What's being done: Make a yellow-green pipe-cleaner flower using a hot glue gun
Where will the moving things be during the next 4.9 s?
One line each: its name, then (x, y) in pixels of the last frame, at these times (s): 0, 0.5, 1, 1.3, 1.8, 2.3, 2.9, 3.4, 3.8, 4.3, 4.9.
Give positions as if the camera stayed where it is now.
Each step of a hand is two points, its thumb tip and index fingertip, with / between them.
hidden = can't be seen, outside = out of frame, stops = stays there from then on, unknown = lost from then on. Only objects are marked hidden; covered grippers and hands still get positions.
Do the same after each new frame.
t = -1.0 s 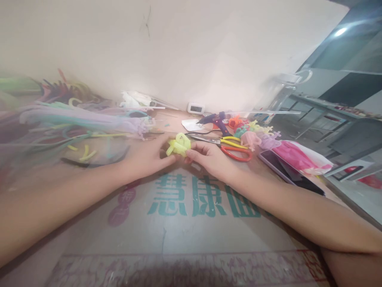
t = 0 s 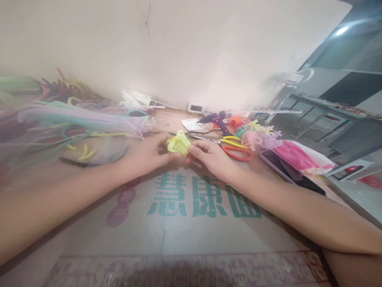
left hand: (182, 154)/(177, 146) (182, 153)/(176, 145) (179, 155)/(180, 139) (175, 145)/(181, 137) (176, 144)/(181, 140) (176, 147)/(177, 142) (175, 147)/(177, 142) (175, 148)/(177, 141) (176, 142)/(181, 141) (177, 146)/(178, 136) (177, 141)/(177, 142)
right hand: (184, 146)/(189, 158) (184, 148)/(189, 158) (184, 149)/(187, 155) (184, 150)/(189, 153) (184, 152)/(187, 154) (184, 152)/(184, 154) (185, 153)/(185, 155) (185, 153)/(185, 154) (186, 148)/(189, 151) stops

